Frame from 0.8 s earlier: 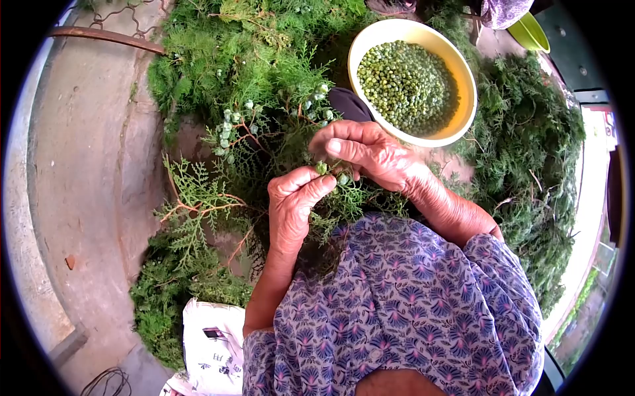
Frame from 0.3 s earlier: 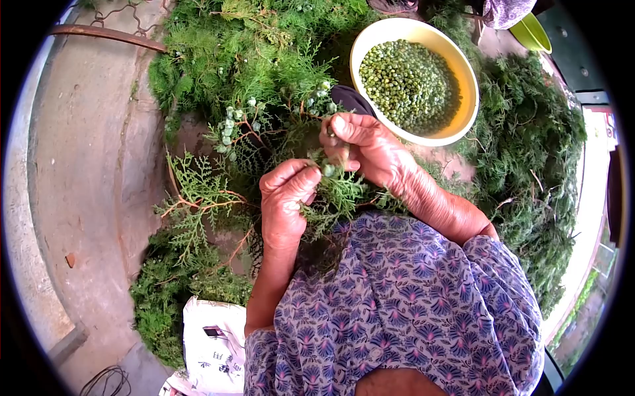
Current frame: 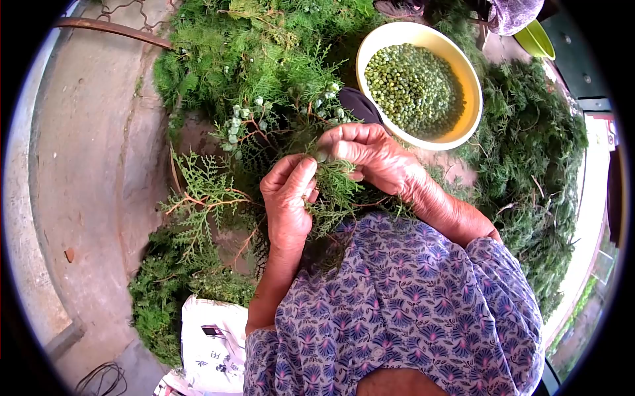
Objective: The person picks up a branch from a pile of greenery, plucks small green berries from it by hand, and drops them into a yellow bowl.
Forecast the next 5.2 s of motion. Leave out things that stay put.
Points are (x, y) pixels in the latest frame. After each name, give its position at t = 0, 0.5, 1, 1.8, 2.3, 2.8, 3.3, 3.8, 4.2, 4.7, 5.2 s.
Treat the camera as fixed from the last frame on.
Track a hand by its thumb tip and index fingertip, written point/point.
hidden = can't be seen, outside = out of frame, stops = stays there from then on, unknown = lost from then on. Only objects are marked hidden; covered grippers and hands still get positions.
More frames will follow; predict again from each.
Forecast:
green cypress branch with berries: (335, 193) (334, 182) (338, 190) (326, 194) (350, 208) (352, 207) (349, 209) (345, 207) (342, 205) (342, 205) (337, 190)
left hand: (309, 161)/(311, 161) (300, 162)/(303, 158) (316, 170)/(312, 159) (246, 182)/(270, 181) (340, 192)/(351, 188) (356, 184)/(353, 173) (345, 173)/(341, 162) (337, 175)/(334, 177) (331, 176)/(327, 184) (334, 173)/(331, 183) (315, 173)/(321, 168)
right hand: (336, 143)/(322, 144) (340, 127)/(333, 124) (323, 160)/(318, 157) (436, 86)/(431, 79) (381, 182)/(374, 166) (381, 211)/(381, 206) (353, 172)/(353, 151) (340, 178)/(332, 152) (344, 173)/(326, 153) (333, 172)/(332, 165) (373, 119)/(364, 115)

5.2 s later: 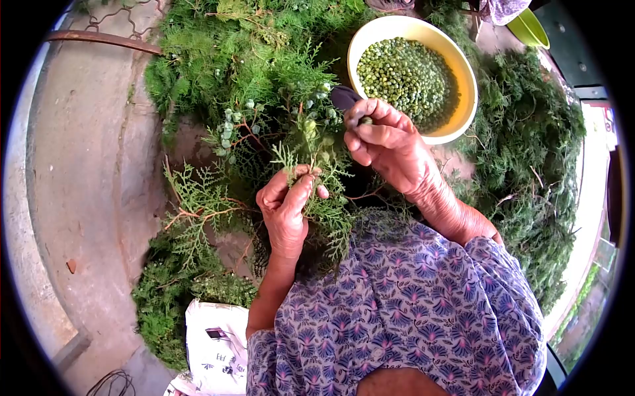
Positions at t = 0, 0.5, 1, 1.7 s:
handful of small green berries: (365, 121) (359, 110) (353, 101) hidden
left hand: (306, 177)/(312, 170) (316, 184)/(317, 183) (314, 191)/(313, 194) (317, 184)/(316, 183)
right hand: (363, 119)/(354, 115) (328, 156)/(321, 133) (358, 97)/(351, 101) (322, 152)/(320, 144)

